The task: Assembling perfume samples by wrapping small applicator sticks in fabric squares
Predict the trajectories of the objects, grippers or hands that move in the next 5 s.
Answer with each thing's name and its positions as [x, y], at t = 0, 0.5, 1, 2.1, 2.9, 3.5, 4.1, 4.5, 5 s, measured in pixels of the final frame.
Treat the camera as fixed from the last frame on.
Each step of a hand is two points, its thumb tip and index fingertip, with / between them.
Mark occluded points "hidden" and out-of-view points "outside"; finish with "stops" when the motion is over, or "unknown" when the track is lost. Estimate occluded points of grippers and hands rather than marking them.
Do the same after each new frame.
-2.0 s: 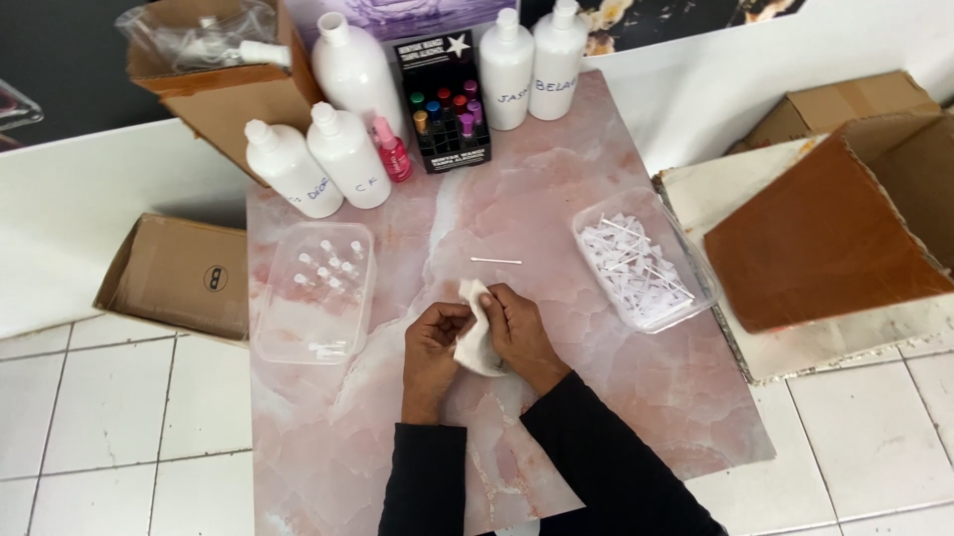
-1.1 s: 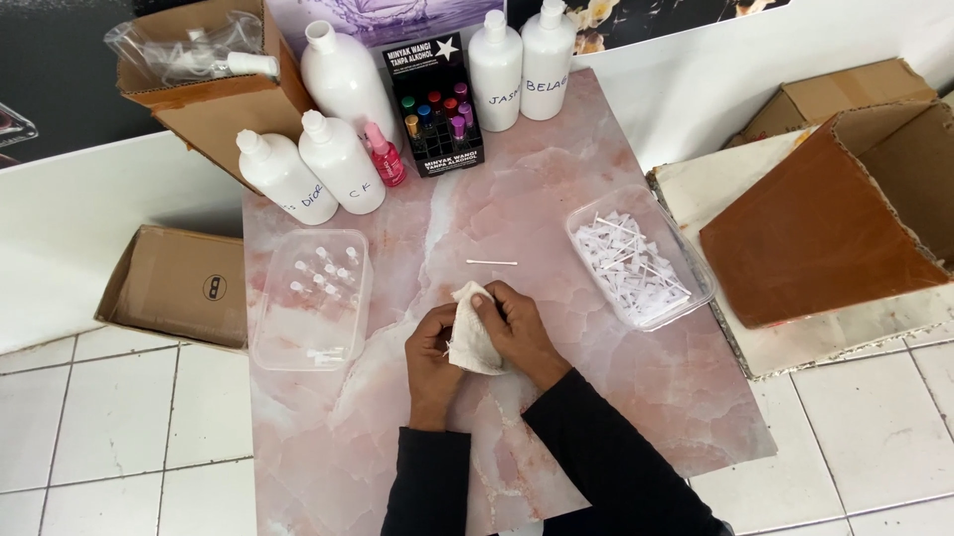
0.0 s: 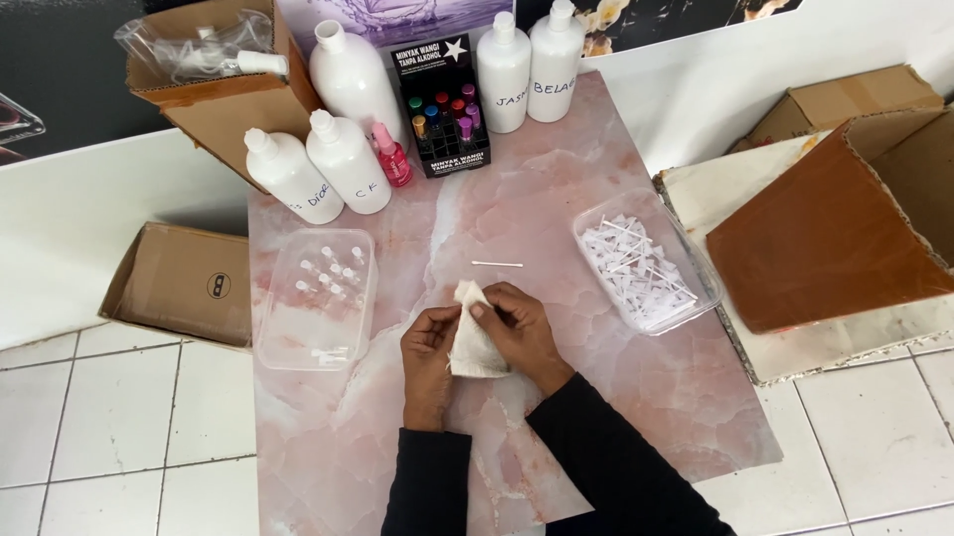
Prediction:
left hand: [461, 314]/[459, 311] [460, 315]/[455, 294] [481, 321]/[477, 311] [471, 323]/[461, 304] [465, 319]/[455, 302] [449, 310]/[444, 307] [444, 302]/[460, 319] [449, 306]/[460, 338] [454, 307]/[459, 306]
right hand: [474, 307]/[470, 311] [478, 302]/[473, 305] [485, 299]/[480, 303] [468, 309]/[471, 301] [469, 310]/[461, 309] [459, 324]/[455, 299] [459, 318]/[451, 304] [469, 318]/[456, 317] [476, 309]/[459, 304]

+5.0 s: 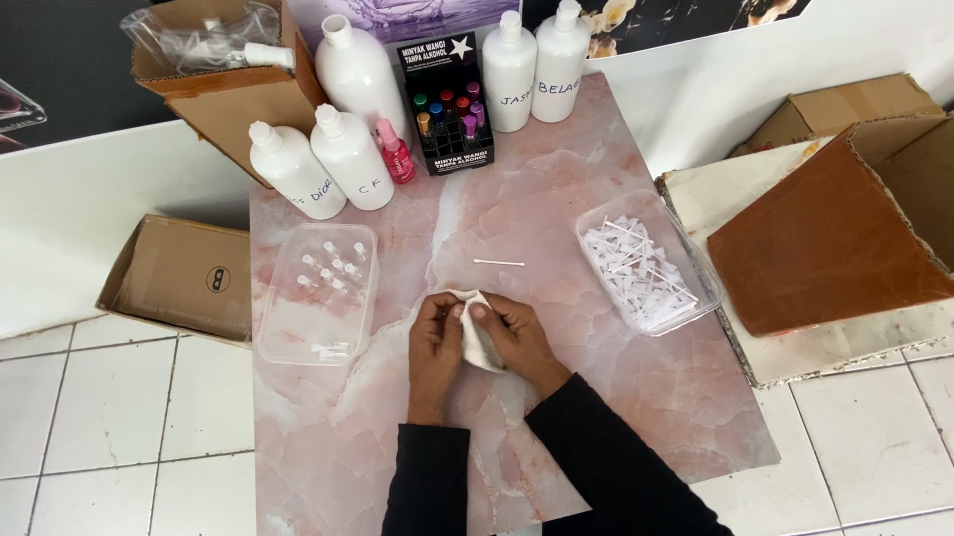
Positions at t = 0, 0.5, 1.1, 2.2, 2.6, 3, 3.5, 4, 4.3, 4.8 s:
off-white fabric square: [477, 333] [465, 344] [471, 326] [463, 348] [467, 333] [464, 335] [470, 334] [472, 343] [470, 353] [468, 342]
left hand: [456, 303]/[461, 303] [438, 299]/[446, 316] [455, 306]/[456, 297] [451, 293]/[459, 327] [466, 318]/[452, 305] [451, 305]/[453, 301] [452, 309]/[447, 301] [455, 328]/[450, 318] [460, 334]/[453, 318] [445, 317]/[440, 314]
right hand: [478, 306]/[461, 301] [460, 330]/[456, 302] [475, 308]/[464, 299] [458, 326]/[452, 331] [466, 307]/[459, 316] [459, 318]/[466, 293] [473, 307]/[464, 304] [473, 326]/[470, 321] [463, 352]/[464, 328] [473, 326]/[471, 316]

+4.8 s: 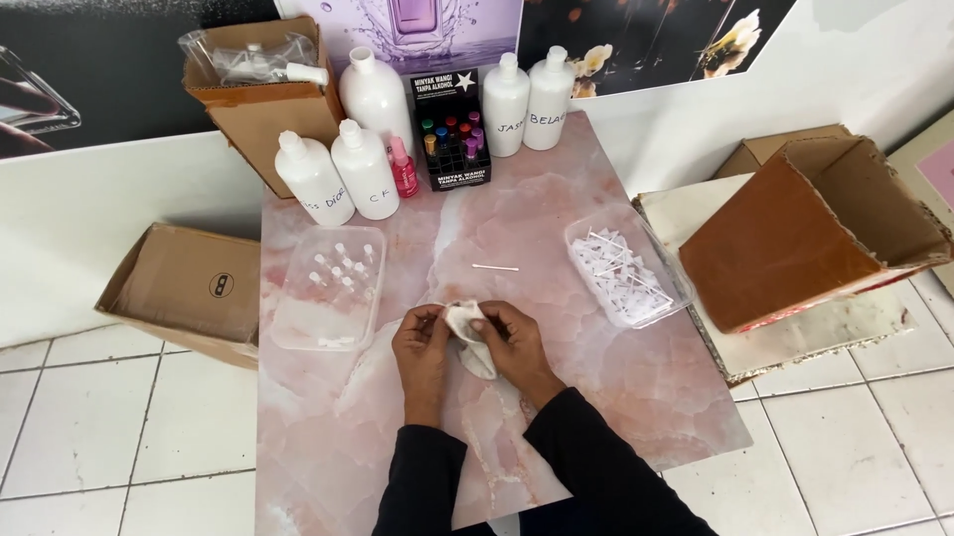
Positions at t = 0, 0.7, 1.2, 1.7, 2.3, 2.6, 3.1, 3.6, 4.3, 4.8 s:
off-white fabric square: [470, 335] [487, 308] [477, 311] [467, 326] [476, 325] [481, 326] [485, 329] [490, 325] [476, 318] [468, 320]
small clear sample vial: hidden [453, 303] [449, 289] [455, 290] [462, 293] [465, 294] [472, 292] [467, 294] [457, 296] hidden
left hand: [449, 311]/[445, 309] [442, 294]/[445, 296] [437, 278]/[438, 288] [439, 283]/[446, 307] [456, 292]/[458, 278] [461, 293]/[463, 282] [474, 297]/[472, 274] [472, 300]/[469, 280] [461, 296]/[456, 282] [464, 299]/[450, 281]
right hand: [474, 320]/[472, 311] [500, 281]/[490, 281] [498, 270]/[464, 283] [468, 301]/[462, 301] [477, 298]/[467, 301] [464, 313]/[460, 285] [474, 303]/[463, 292] [477, 291]/[472, 287] [473, 294]/[469, 285] [468, 298]/[473, 287]

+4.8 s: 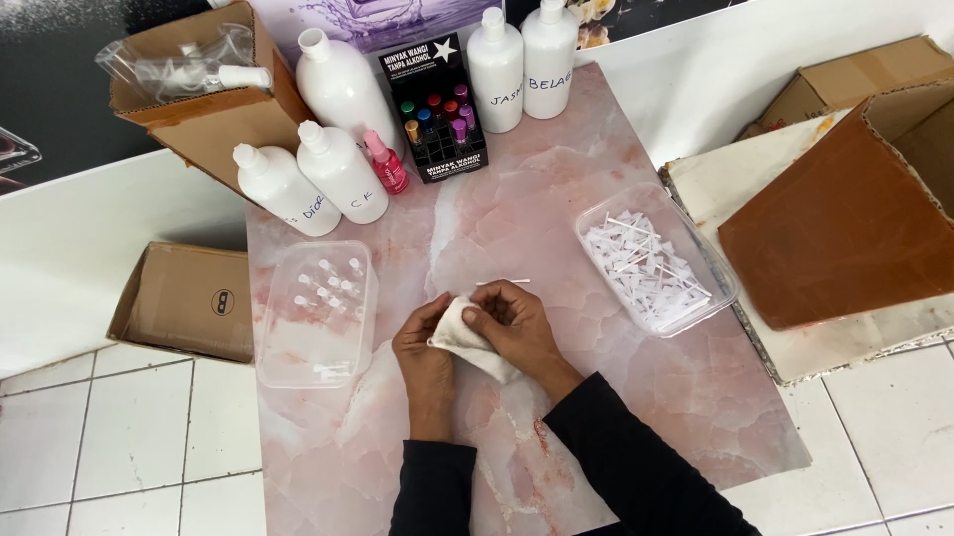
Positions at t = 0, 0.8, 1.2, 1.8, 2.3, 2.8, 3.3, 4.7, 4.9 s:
off-white fabric square: [468, 337] [464, 335] [471, 348] [479, 361] [480, 359] [478, 356] [475, 352] [517, 299] [472, 314]
left hand: [462, 313]/[445, 295] [457, 310]/[450, 304] [461, 309]/[462, 304] [453, 307]/[457, 297] [460, 312]/[463, 299] [459, 313]/[460, 307] [441, 318]/[452, 290] [426, 313]/[433, 294] [441, 312]/[437, 295]
right hand: [466, 312]/[472, 299] [466, 314]/[470, 294] [465, 310]/[459, 305] [463, 318]/[464, 313] [464, 315]/[466, 299] [472, 315]/[470, 297] [468, 303]/[464, 297] [533, 280]/[516, 283] [483, 313]/[459, 315]

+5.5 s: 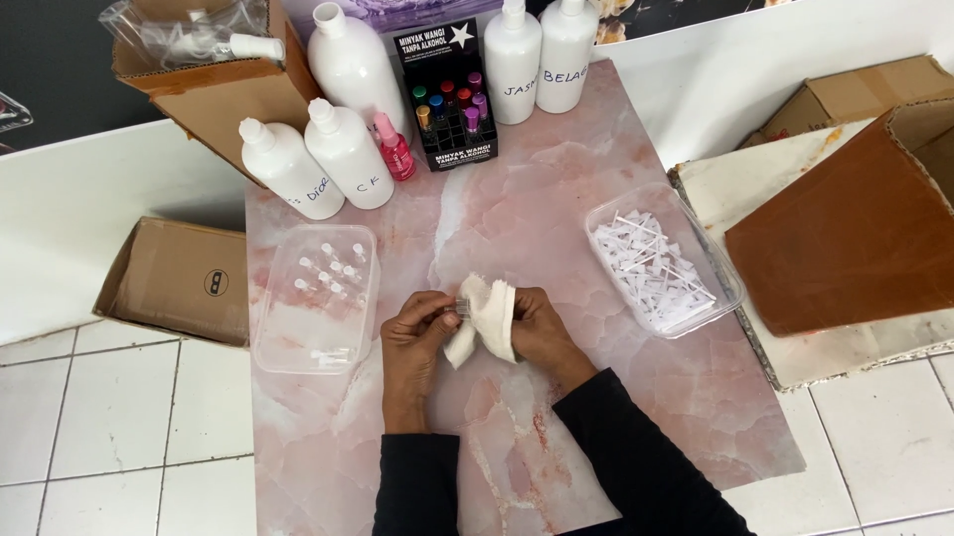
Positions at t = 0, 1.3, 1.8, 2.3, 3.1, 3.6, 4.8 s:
off-white fabric square: [486, 317] [491, 314] [481, 327] [481, 317] [483, 325] [492, 315] [478, 291]
left hand: [458, 313]/[452, 298] [485, 322]/[474, 292] [461, 307]/[470, 290] [458, 304]/[470, 299] [463, 308]/[476, 297] [483, 326]/[471, 300] [485, 317]/[470, 300]
right hand: [477, 321]/[474, 318] [487, 293]/[482, 296] [484, 316]/[468, 296] [486, 302]/[480, 297] [483, 311]/[470, 307] [477, 312]/[485, 274] [476, 311]/[476, 295]

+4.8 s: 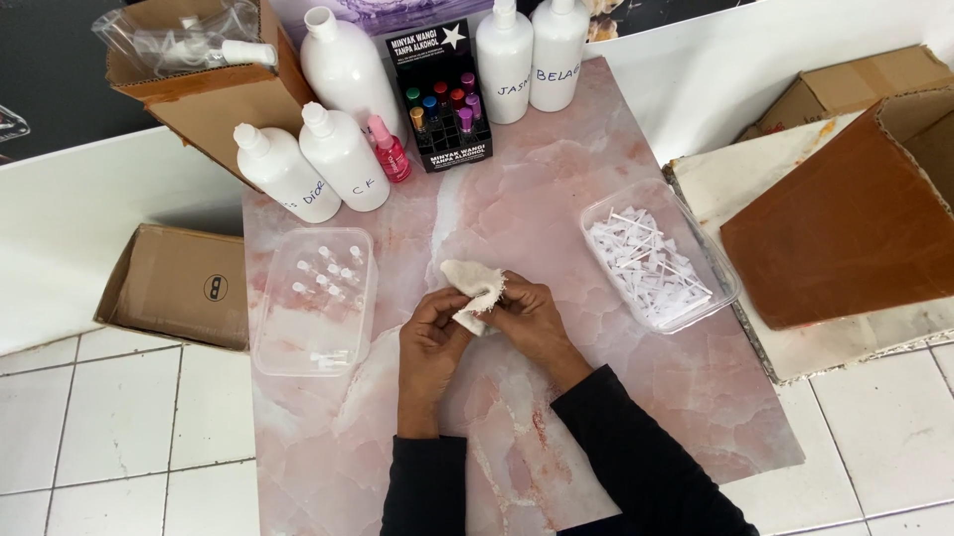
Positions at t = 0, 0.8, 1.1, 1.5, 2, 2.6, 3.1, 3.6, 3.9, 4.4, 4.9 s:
off-white fabric square: [474, 290] [469, 290] [466, 290] [461, 287] [458, 294] [467, 288] [476, 297] [476, 298] [499, 299] [515, 305] [483, 312]
small clear sample vial: hidden hidden hidden [448, 310] hidden hidden hidden hidden [438, 312] [452, 316] [459, 333]
left hand: [481, 316]/[466, 299] [487, 325]/[463, 299] [466, 313]/[456, 291] [453, 309]/[442, 287] [450, 300]/[453, 302] [459, 307]/[454, 303] [457, 307]/[458, 302] [457, 308]/[450, 291] [438, 317]/[435, 292] [467, 326]/[450, 305] [482, 343]/[460, 300]
right hand: [473, 310]/[473, 294] [473, 304]/[473, 305] [470, 307]/[465, 302] [460, 319]/[452, 307] [461, 314]/[461, 310] [479, 303]/[478, 312] [465, 314]/[466, 300] [477, 306]/[472, 315] [531, 282]/[518, 287] [554, 291]/[541, 294] [490, 332]/[480, 326]

